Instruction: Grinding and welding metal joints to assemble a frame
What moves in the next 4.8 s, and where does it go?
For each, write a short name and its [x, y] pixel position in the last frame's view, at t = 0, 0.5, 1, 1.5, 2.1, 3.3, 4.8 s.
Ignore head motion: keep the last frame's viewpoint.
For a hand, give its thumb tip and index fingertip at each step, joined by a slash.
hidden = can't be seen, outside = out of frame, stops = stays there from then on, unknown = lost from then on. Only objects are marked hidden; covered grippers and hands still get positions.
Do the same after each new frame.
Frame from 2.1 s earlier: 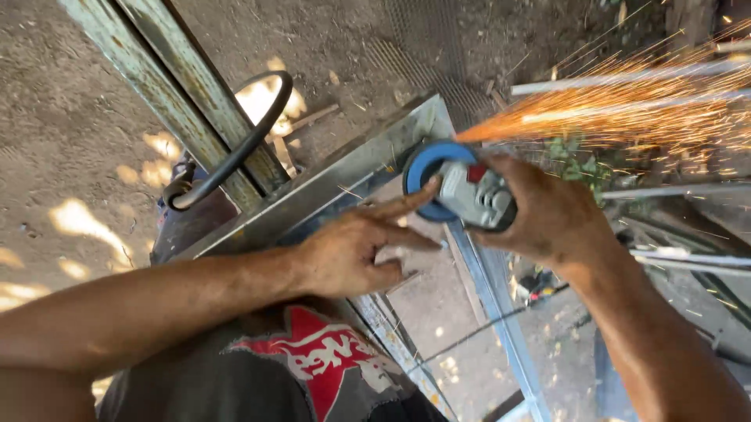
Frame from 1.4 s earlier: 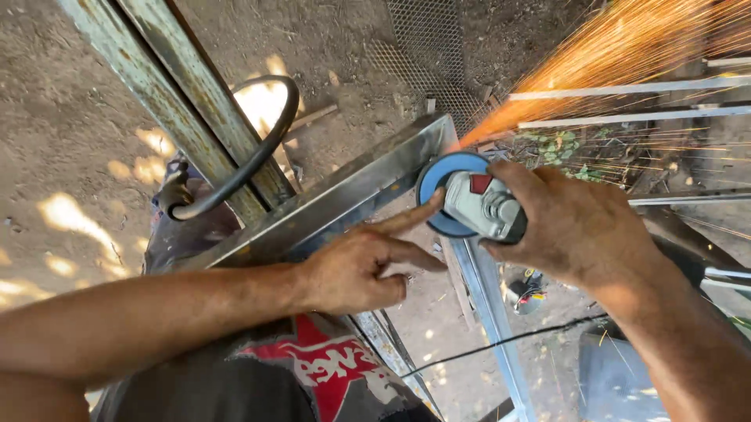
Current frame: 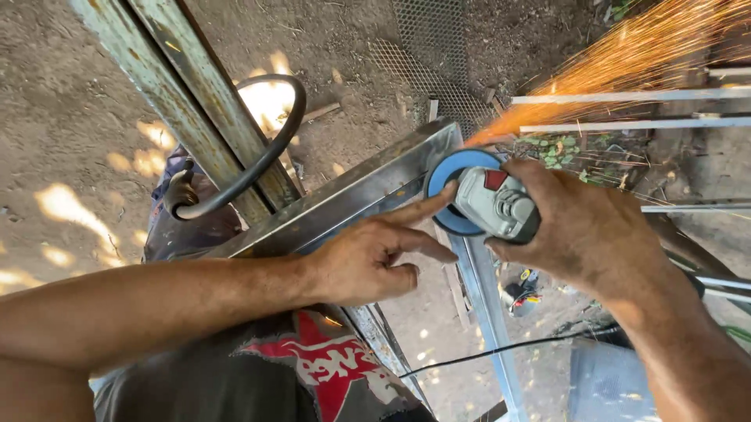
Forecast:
angle grinder with blue flap disc: [493, 203] [491, 230] [487, 219] [487, 210] [489, 198] [484, 208] outside
left hand: [406, 274]/[454, 260] [404, 295]/[449, 288] [401, 291]/[442, 287] [403, 282]/[446, 274] [402, 277]/[451, 264] [405, 287]/[443, 283] outside
right hand: [491, 253]/[509, 172] [490, 279]/[503, 196] [478, 272]/[500, 187] [491, 260]/[500, 172] [489, 249]/[507, 161] [480, 256]/[499, 174] outside

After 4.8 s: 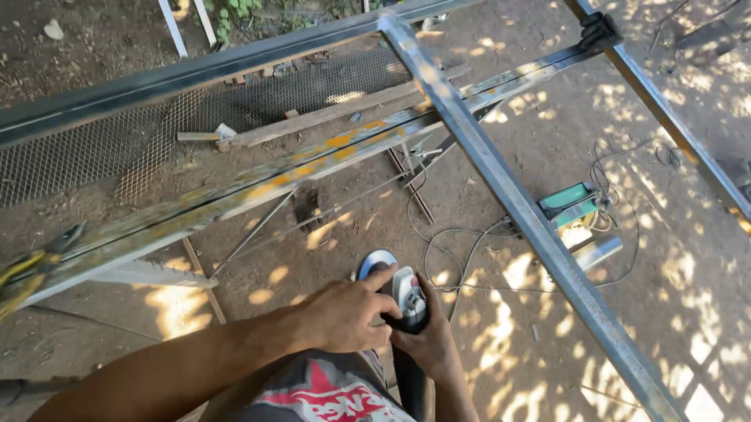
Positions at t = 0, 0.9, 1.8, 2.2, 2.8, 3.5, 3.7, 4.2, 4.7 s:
angle grinder with blue flap disc: [406, 302] [320, 408] hidden hidden hidden hidden hidden hidden hidden
left hand: [388, 333]/[400, 317] [302, 331]/[316, 365] outside unknown
right hand: [387, 329]/[417, 277] [313, 385]/outside unknown

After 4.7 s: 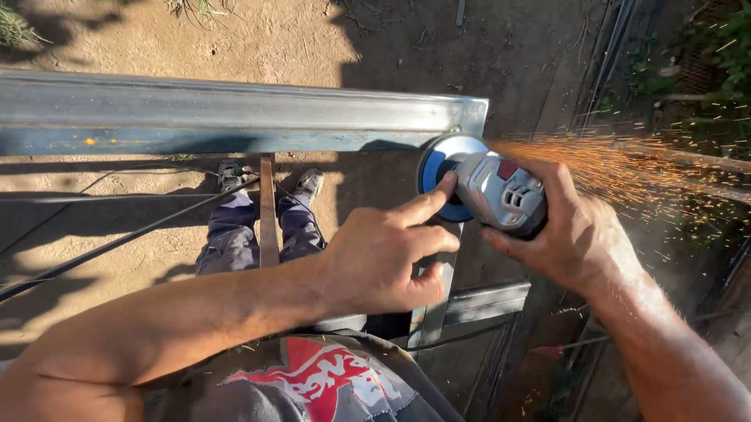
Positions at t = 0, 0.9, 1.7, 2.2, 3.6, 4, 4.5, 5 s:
angle grinder with blue flap disc: [498, 191] [509, 172] [520, 188] [517, 170] [501, 191] [499, 193] [504, 185] [505, 174]
left hand: [434, 265]/[450, 250] [433, 262]/[452, 243] [438, 271]/[470, 250] [437, 265]/[471, 235] [418, 281]/[460, 245] [417, 279]/[461, 242] [424, 275]/[464, 231] [425, 270]/[464, 223]
right hand: [490, 237]/[517, 164] [511, 232]/[530, 139] [525, 244]/[543, 152] [522, 227]/[540, 138] [507, 242]/[521, 155] [506, 238]/[521, 154] [511, 235]/[531, 145] [511, 233]/[536, 144]

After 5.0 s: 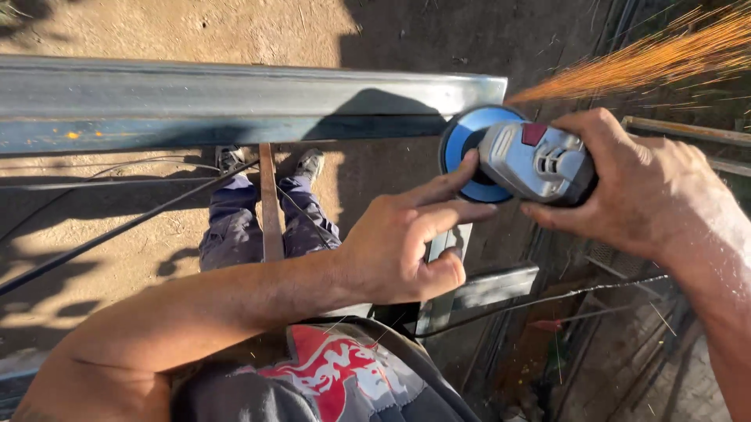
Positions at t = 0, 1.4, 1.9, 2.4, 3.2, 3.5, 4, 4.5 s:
angle grinder with blue flap disc: [534, 163] [541, 168] [538, 176] [535, 175] [557, 151] [513, 273] outside outside
left hand: [447, 263]/[490, 215] [448, 255]/[490, 215] [444, 258]/[486, 216] [448, 258]/[489, 215] [489, 230]/[507, 214] [449, 336]/[474, 311] outside outside
right hand: [535, 224]/[565, 129] [535, 226]/[570, 131] [531, 230]/[568, 136] [530, 224]/[565, 133] [530, 206]/[579, 123] [507, 311]/[521, 222] outside/[414, 389] outside

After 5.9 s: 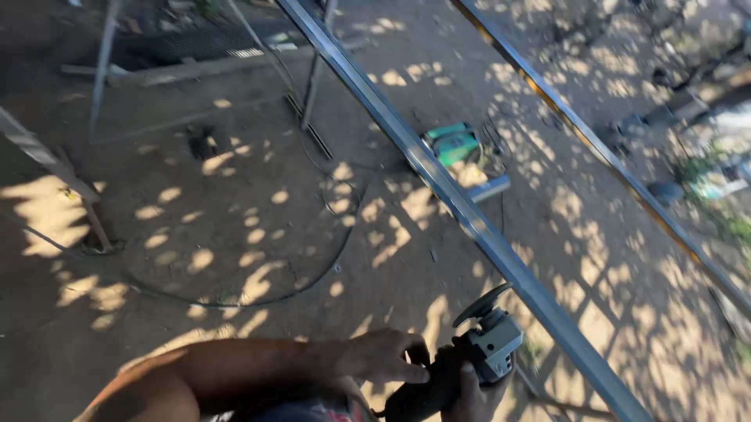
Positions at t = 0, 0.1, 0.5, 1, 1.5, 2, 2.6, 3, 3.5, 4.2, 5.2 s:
angle grinder with blue flap disc: [472, 355] [439, 302] [333, 173] [279, 52] outside outside outside stops
left hand: [426, 374]/[424, 364] [394, 328]/[396, 322] [312, 199]/[315, 193] [283, 63]/[280, 65] outside outside outside outside outside outside [171, 23]/[177, 5]
right hand: [466, 362]/[506, 345] [432, 315]/[466, 290] [332, 168]/[351, 147] [269, 24]/[283, 19] outside outside outside outside outside outside outside

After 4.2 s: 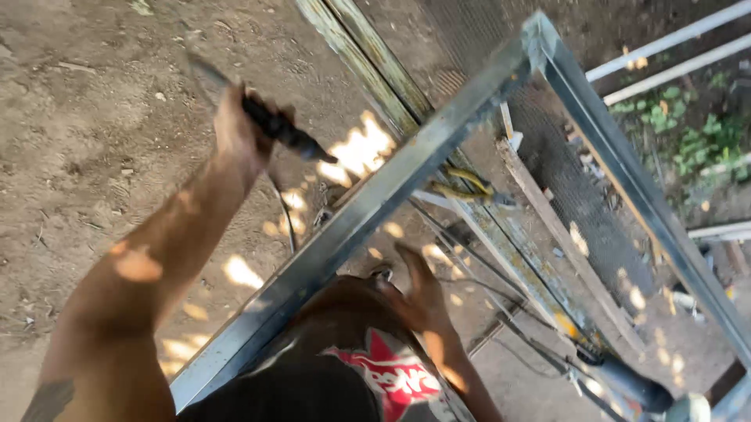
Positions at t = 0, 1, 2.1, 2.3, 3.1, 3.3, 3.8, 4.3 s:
MIG welding torch with black hose: [268, 120] outside outside outside outside outside outside outside
left hand: [242, 76]/[256, 96] outside outside outside outside outside outside outside
right hand: [379, 283]/[394, 245] outside outside outside outside outside outside outside

